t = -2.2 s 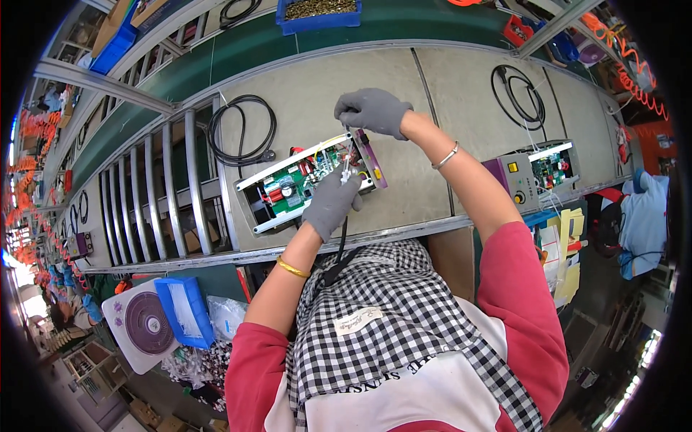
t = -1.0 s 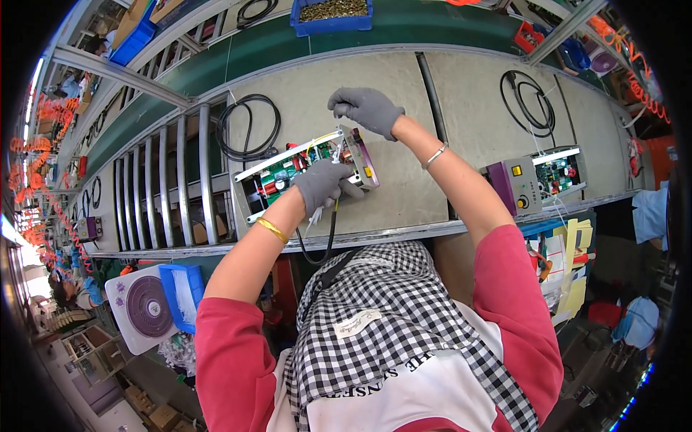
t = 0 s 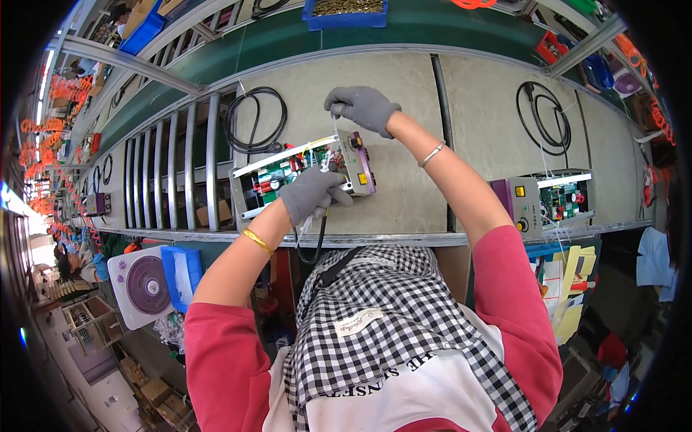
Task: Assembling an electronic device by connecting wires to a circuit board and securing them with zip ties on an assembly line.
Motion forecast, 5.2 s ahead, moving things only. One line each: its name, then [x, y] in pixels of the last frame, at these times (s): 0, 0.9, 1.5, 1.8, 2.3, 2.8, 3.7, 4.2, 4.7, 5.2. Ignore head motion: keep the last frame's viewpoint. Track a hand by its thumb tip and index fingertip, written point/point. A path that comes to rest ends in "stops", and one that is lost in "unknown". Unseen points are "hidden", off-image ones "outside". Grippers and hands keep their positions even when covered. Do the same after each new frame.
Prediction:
bunch of white zip ties: [324, 168] [302, 184] [323, 180] [325, 177] [332, 173] [343, 172] [339, 170] [318, 152] [331, 152] [330, 154]
white zip tie: [335, 129] [310, 160] stops
white zip tie: hidden [323, 187] hidden hidden hidden hidden hidden [334, 149] stops
left hand: [344, 178]/[349, 191] [327, 182]/[333, 187] [331, 191]/[326, 205] [332, 189]/[326, 204] [335, 184]/[331, 194] [343, 176]/[338, 179] [341, 176]/[338, 178] [337, 154]/[345, 161] [343, 159]/[344, 168] [340, 161]/[338, 167]
right hand: [335, 109]/[332, 107] [334, 146]/[329, 145] [353, 154]/[347, 142] [353, 155]/[350, 146] [355, 151]/[349, 146] [360, 153]/[357, 147] [364, 150]/[359, 145] [353, 147]/[351, 140] stops

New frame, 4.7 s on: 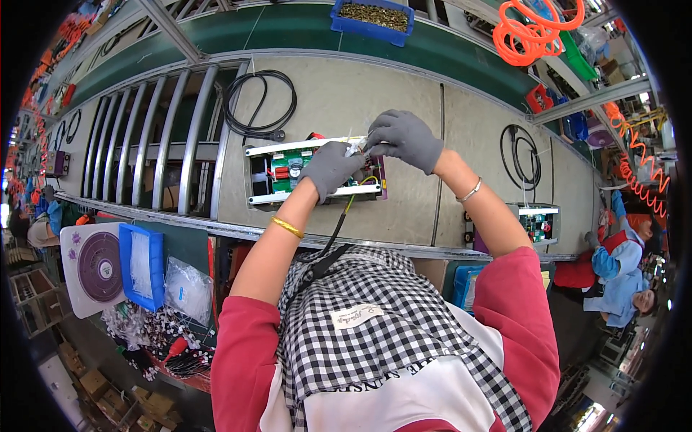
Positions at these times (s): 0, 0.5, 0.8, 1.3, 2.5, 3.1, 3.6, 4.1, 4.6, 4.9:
bunch of white zip ties: [353, 150] [350, 152] [351, 148] [349, 151] [277, 212] [298, 208] [288, 192] [273, 200] [281, 203] [275, 202]
white zip tie: [363, 148] [361, 147] [361, 143] [359, 145] [389, 87] stops
black power cable: [259, 105] [259, 105] [259, 105] [259, 105] [259, 105] [267, 98] [265, 83] [267, 83] [263, 89] [257, 86]
left hand: [365, 159]/[359, 169] [362, 161]/[352, 167] [365, 157]/[357, 162] [365, 152]/[358, 147] [274, 207]/[284, 188] [300, 208]/[298, 189] [283, 194]/[286, 181] [287, 202]/[270, 194] [294, 201]/[292, 208] [284, 197]/[277, 198]
right hand: [378, 153]/[378, 143] [376, 154]/[376, 145] [373, 155]/[373, 146] [371, 149]/[370, 145] [354, 250]/[346, 238] [369, 187]/[370, 180] [362, 174]/[369, 177] [354, 184]/[351, 191] [359, 178]/[353, 177] [351, 179]/[355, 179]

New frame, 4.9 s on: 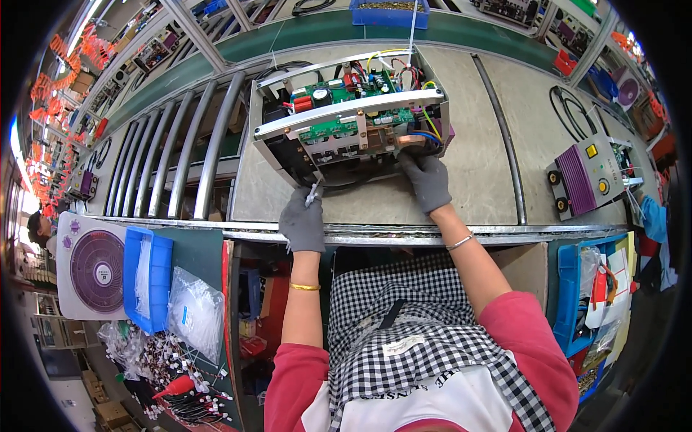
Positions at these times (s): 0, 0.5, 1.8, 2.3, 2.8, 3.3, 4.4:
open welder chassis with green circuit board: [350, 119] [350, 119] [371, 116] [369, 114] [374, 115] [384, 130] [402, 139]
bunch of white zip ties: [311, 197] [301, 187] [313, 180] [313, 180] [317, 180] [330, 194] [347, 225]
black power cable: [283, 76] [286, 75] [298, 71] [298, 69] [305, 71] [305, 71] [287, 114]
left hand: [322, 188]/[313, 194] [322, 182]/[294, 176] [323, 177]/[308, 173] [325, 179]/[309, 172] [328, 178]/[312, 171] [339, 188]/[321, 185] [360, 220]/[329, 190]
right hand: [405, 156]/[410, 162] [408, 155]/[409, 155] [436, 138]/[461, 110] [436, 120]/[460, 100] [444, 152]/[459, 128] [454, 159]/[464, 138] [387, 223]/[380, 207]

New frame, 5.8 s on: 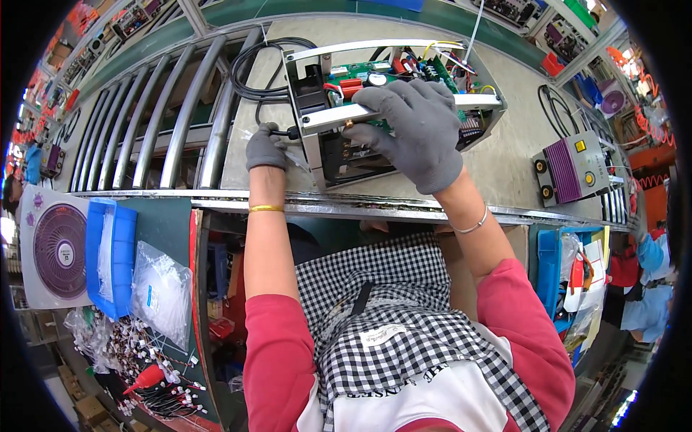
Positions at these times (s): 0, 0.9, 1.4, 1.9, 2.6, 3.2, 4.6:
open welder chassis with green circuit board: [384, 108] [393, 106] [393, 106] [361, 106] stops
bunch of white zip ties: [251, 135] [248, 140] [269, 124] [240, 130] [270, 154] [314, 188] [325, 183]
black power cable: [270, 71] [271, 64] [280, 62] [253, 69] [241, 71] [257, 62] [258, 64]
left hand: [272, 120]/[278, 122] [265, 128]/[274, 135] [279, 113]/[292, 117] [266, 124]/[269, 122] [244, 145]/[244, 139] [316, 191]/[303, 184] [327, 181]/[306, 171]
right hand: [356, 130]/[370, 97] [368, 167]/[373, 140] [356, 177]/[359, 162] [323, 115]/[345, 91] [321, 137]/[324, 109] [336, 198]/[330, 173] [392, 150]/[391, 147]

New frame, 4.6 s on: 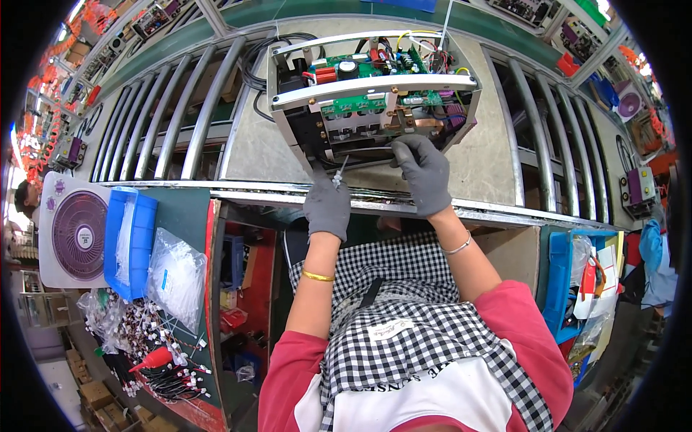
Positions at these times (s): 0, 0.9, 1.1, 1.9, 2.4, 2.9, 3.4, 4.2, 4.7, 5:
bunch of white zip ties: [337, 178] [331, 170] [329, 174] [309, 177] [312, 180] [304, 179] [308, 171] [306, 173] [309, 171] [305, 178]
black power cable: [268, 65] [281, 59] stops
white zip tie: hidden hidden hidden [332, 162] [335, 163] [329, 164] [329, 164] [330, 165] [333, 165] [347, 174]
left hand: [340, 177]/[319, 167] [333, 170]/[322, 168] [328, 177]/[317, 168] [330, 167]/[330, 175] [333, 171]/[336, 182] [324, 170]/[300, 177] [323, 161]/[298, 155] [326, 161]/[302, 157] [329, 161]/[304, 157] [319, 172]/[300, 159]
right hand: [400, 146]/[399, 143] [355, 156]/[358, 150] [349, 158]/[352, 153] [352, 176]/[351, 167] [347, 175]/[352, 167] [345, 190]/[345, 181] [358, 165]/[364, 162] [351, 164]/[355, 158] [340, 172]/[341, 168] [375, 175]/[378, 169]

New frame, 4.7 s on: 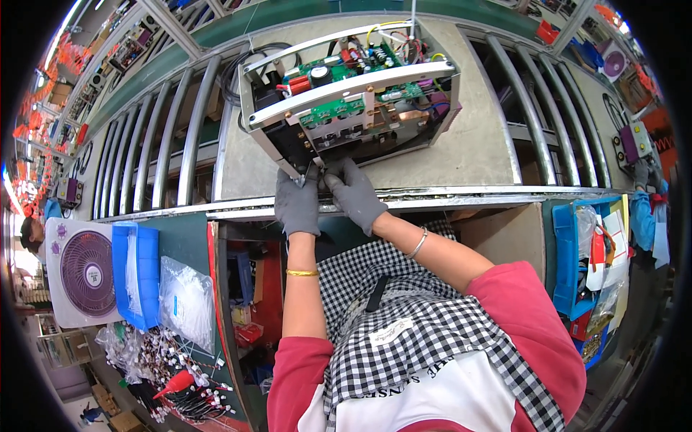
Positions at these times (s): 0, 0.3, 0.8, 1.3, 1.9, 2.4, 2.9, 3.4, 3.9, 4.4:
bunch of white zip ties: [301, 180] [297, 188] [347, 260] [185, 340] [156, 380] [210, 415] [195, 426] outside [179, 421] [185, 388]
white zip tie: [322, 171] [336, 178] hidden hidden hidden hidden hidden hidden hidden hidden
short black wire with white connectors: hidden hidden hidden hidden hidden [204, 429] [192, 430] [179, 431] [172, 427] hidden
left hand: [318, 167]/[294, 167] [309, 180]/[289, 170] [364, 261]/[373, 256] [188, 327]/[182, 328] [156, 371]/[143, 370] [215, 409]/[221, 415] [193, 418]/[192, 423] [185, 423]/[191, 424] [180, 409]/[185, 411] [189, 380]/[192, 395]
right hand: [331, 177]/[332, 172] [364, 175]/[366, 169] [494, 205]/[492, 194] [195, 399]/[200, 374] [257, 378]/[261, 360] [268, 370]/[270, 359] [285, 376]/[287, 361] [299, 371]/[302, 360] [304, 369]/[308, 359] unknown

